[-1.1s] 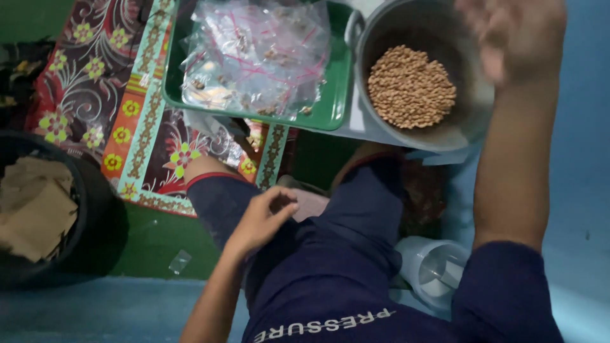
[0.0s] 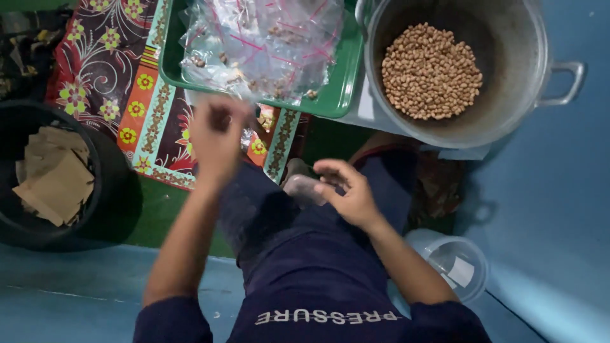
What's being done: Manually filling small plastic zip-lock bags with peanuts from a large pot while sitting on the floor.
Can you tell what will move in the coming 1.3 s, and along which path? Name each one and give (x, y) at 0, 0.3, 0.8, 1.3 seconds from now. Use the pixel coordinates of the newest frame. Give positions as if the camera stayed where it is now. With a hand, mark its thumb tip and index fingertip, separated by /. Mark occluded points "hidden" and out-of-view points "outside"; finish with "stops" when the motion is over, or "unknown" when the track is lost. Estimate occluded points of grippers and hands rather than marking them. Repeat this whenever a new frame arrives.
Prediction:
left hand: (252, 111)/(240, 112) (293, 189)/(287, 184) (291, 191)/(292, 186) (313, 204)/(308, 200)
right hand: (315, 191)/(317, 168) (312, 192)/(307, 178) (327, 180)/(331, 173) (311, 203)/(319, 194)

